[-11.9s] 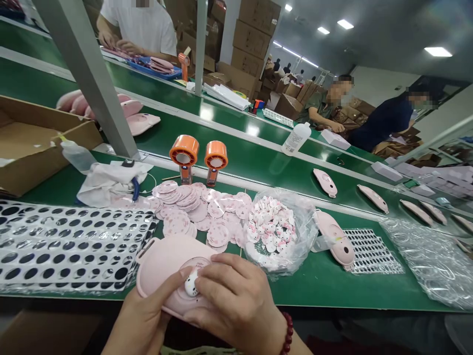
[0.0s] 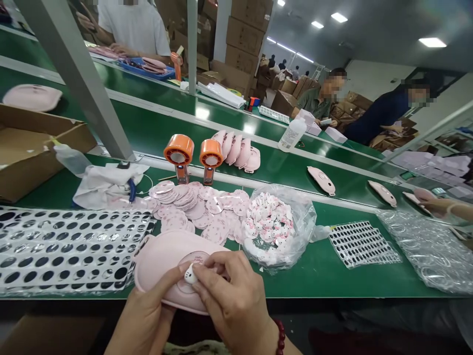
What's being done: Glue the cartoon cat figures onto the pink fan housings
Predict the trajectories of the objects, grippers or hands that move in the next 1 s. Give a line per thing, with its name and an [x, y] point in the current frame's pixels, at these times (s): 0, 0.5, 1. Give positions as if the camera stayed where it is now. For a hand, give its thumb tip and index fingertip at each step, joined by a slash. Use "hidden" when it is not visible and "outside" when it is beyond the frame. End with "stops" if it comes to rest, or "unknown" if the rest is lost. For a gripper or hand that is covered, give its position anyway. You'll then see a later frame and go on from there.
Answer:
pink oval fan housing: [181, 271] [187, 271] [191, 266]
white cartoon cat figure: [191, 274] [195, 272] [200, 270]
left hand: [195, 267]/[183, 254] [198, 258]/[178, 236] [213, 278]/[189, 234]
right hand: [200, 275]/[192, 267] [207, 263]/[213, 237] [212, 261]/[213, 239]

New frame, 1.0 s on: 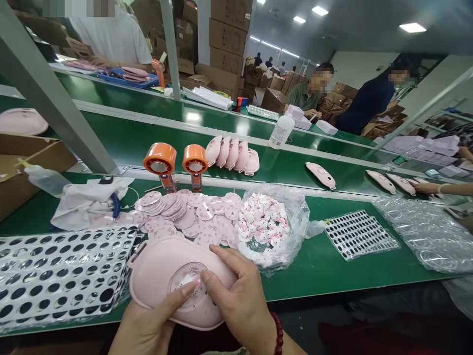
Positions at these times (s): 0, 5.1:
pink oval fan housing: [180, 282] [303, 167]
right hand: [202, 274]/[202, 250] [214, 249]/[205, 253]

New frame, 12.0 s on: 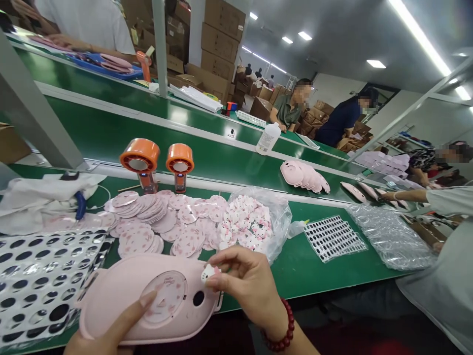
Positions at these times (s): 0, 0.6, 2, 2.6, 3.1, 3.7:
pink oval fan housing: [149, 298] [102, 313] [178, 276] [251, 175] [238, 150] [272, 154]
white cartoon cat figure: [210, 274] [152, 304] [170, 293] hidden hidden hidden
left hand: [158, 294]/[136, 264] [155, 293]/[135, 268] [179, 298]/[153, 256] [225, 163]/[221, 164] [233, 138]/[228, 141] [222, 259]/[226, 256]
right hand: [194, 288]/[204, 268] [158, 309]/[149, 292] [183, 281]/[186, 256] [278, 265]/[274, 251] [266, 245]/[257, 235] [259, 252]/[262, 251]

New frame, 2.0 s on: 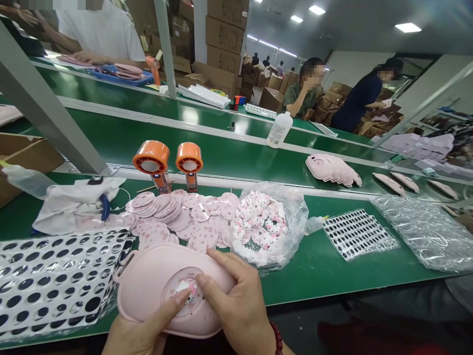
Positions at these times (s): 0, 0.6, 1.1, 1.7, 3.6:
pink oval fan housing: [176, 290] [260, 169] [246, 143] [282, 144] [282, 144]
left hand: [194, 295]/[169, 253] [233, 158]/[229, 159] [241, 131]/[236, 135] [236, 254]/[240, 252] [257, 235]/[255, 226]
right hand: [197, 279]/[199, 253] [294, 263]/[289, 248] [280, 241]/[270, 232] [274, 248]/[276, 247] [249, 239]/[249, 239]

